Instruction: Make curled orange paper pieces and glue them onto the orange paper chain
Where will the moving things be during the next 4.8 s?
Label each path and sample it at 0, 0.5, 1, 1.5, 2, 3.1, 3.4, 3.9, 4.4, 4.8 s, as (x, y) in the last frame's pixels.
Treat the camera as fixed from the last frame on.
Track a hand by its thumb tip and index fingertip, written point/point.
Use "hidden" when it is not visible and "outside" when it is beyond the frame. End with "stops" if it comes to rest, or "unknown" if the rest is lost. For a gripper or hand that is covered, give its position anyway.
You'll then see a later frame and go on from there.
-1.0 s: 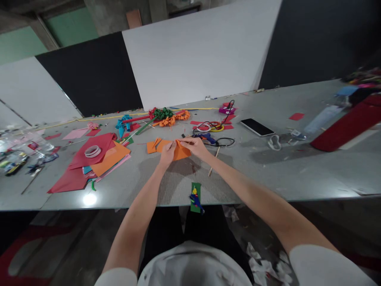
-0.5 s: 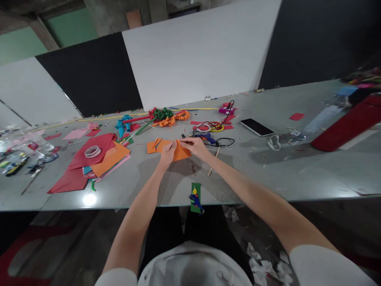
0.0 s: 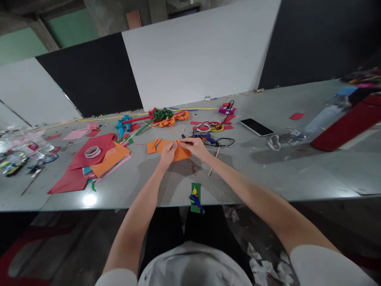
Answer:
left hand: (178, 141)/(176, 150) (179, 141)/(175, 150) (179, 142)/(176, 151) (181, 142)/(177, 150) (181, 143)/(175, 151) (181, 147)/(175, 152) (181, 148)/(176, 152) (183, 149)/(176, 153) (181, 148)/(178, 152) (180, 143)/(174, 151)
right hand: (179, 144)/(177, 142) (179, 144)/(177, 143) (179, 145)/(178, 144) (180, 144)/(181, 144) (180, 144)/(181, 143) (180, 147)/(182, 142) (180, 147)/(182, 142) (181, 142)/(181, 144) (181, 142)/(181, 145) (182, 140)/(186, 148)

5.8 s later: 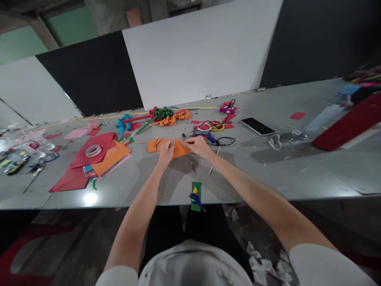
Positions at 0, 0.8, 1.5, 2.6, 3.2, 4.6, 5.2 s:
orange paper piece: (180, 149) (180, 149) (180, 150) (184, 153) (179, 146) (174, 138) (178, 139)
left hand: (175, 139)/(171, 148) (178, 142)/(170, 149) (181, 144)/(167, 149) (184, 148)/(176, 153) unknown
right hand: (181, 143)/(187, 149) (181, 143)/(187, 150) (181, 143)/(184, 149) (182, 143)/(182, 146) (185, 138)/(185, 140) (180, 149)/(175, 144) (182, 148)/(178, 147)

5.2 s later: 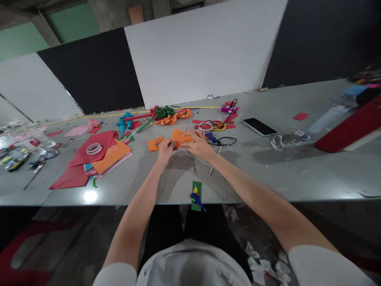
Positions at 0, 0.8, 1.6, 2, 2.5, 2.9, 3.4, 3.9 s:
left hand: (178, 139)/(177, 145) (180, 142)/(180, 143) (182, 142)/(184, 142) (183, 142)/(178, 135) (180, 139)/(173, 133) (178, 138)/(172, 133) (176, 137)/(173, 135) (176, 137)/(174, 136)
right hand: (183, 147)/(179, 146) (183, 141)/(183, 142) (184, 138)/(187, 140) stops

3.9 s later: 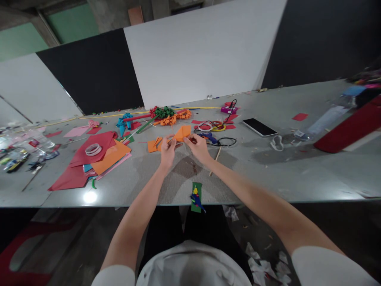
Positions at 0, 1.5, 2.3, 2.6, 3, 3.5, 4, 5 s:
orange paper piece: (182, 133) (183, 149) (186, 151) (185, 151) (186, 149) (184, 145) (175, 140) (171, 143)
left hand: (176, 138)/(174, 137) (181, 142)/(180, 141) (183, 144)/(183, 147) (183, 144)/(182, 147) (184, 144)/(182, 149) (182, 140)/(182, 145) (173, 135)/(173, 142) (169, 138)/(171, 142)
right hand: (184, 138)/(186, 141) (183, 140)/(182, 143) (186, 139)/(186, 143) (184, 140)/(184, 144) (185, 139)/(185, 142) (184, 138)/(182, 141) (173, 132)/(172, 136) (176, 140)/(168, 134)

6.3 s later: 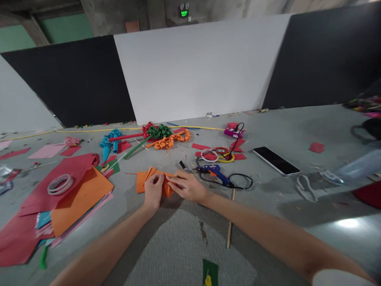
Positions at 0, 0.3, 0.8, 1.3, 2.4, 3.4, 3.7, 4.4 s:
left hand: (164, 173)/(166, 179) (164, 173)/(166, 176) (166, 173)/(166, 177) (166, 173)/(166, 177) (164, 173)/(167, 179) (170, 175)/(172, 182) (171, 176)/(174, 184) (175, 178)/(176, 184)
right hand: (171, 184)/(163, 180) (171, 180)/(167, 175) (172, 173)/(170, 174) (173, 177)/(166, 173) (173, 181)/(163, 174) (173, 175)/(171, 175) stops

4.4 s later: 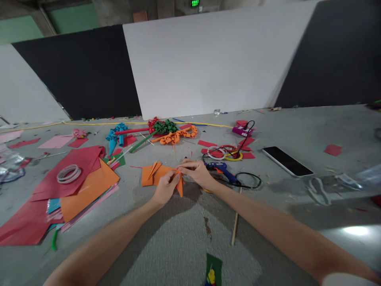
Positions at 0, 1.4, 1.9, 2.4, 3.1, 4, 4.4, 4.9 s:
orange paper piece: (179, 182) (179, 180) (178, 180) (179, 179) (178, 179) (177, 180) (180, 183) (172, 176)
left hand: (182, 173)/(182, 179) (182, 173)/(184, 180) (181, 172)/(183, 181) (184, 175)/(184, 184) (183, 173)/(183, 181) (182, 174)/(185, 180) (182, 174)/(186, 182) (171, 167)/(176, 168)
right hand: (179, 170)/(176, 170) (178, 167)/(179, 172) (177, 170)/(178, 174) (180, 164)/(181, 173) (179, 165)/(181, 172) (179, 169)/(179, 171) (179, 168)/(178, 170) (173, 178)/(175, 176)

